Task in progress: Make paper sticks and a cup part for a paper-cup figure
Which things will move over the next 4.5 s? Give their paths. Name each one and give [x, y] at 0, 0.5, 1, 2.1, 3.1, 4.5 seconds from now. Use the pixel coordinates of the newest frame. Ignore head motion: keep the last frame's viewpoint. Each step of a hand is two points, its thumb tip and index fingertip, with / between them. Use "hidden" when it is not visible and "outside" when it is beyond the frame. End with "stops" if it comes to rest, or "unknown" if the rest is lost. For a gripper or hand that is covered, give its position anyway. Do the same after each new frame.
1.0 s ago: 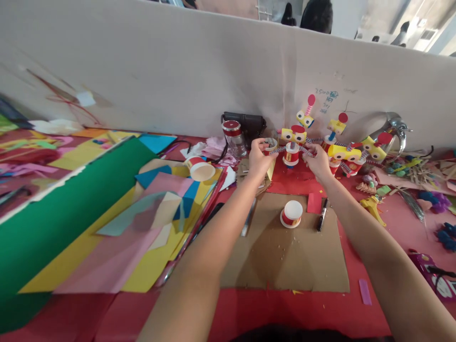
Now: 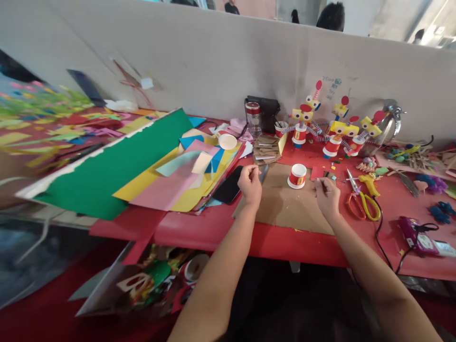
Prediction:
left hand: [255, 169]/[257, 169] [261, 169]/[264, 171] [263, 169]/[264, 169] [265, 169]/[265, 170] [267, 172]/[267, 171] [295, 114]/[294, 115]
right hand: [316, 179]/[312, 188] [320, 169]/[316, 172] [304, 132]/[302, 120] [305, 117]/[306, 112] [307, 113]/[305, 111] [302, 110]/[303, 113]

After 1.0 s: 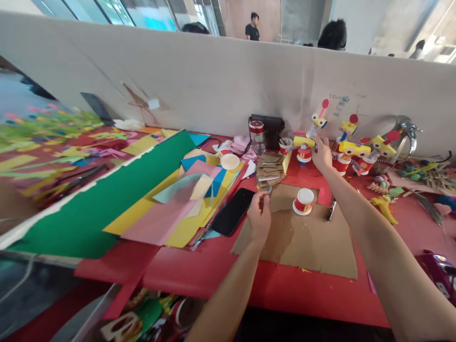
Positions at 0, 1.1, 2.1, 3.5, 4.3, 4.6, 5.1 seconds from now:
left hand: [267, 196]/[268, 194] [270, 197]/[269, 196] [271, 199]/[272, 197] [301, 133]/[300, 134] stops
right hand: [310, 151]/[308, 139] [311, 135]/[312, 129] [313, 132]/[311, 129] [308, 129]/[308, 131] [309, 131]/[310, 134] [309, 128]/[307, 130] [312, 126]/[309, 125]

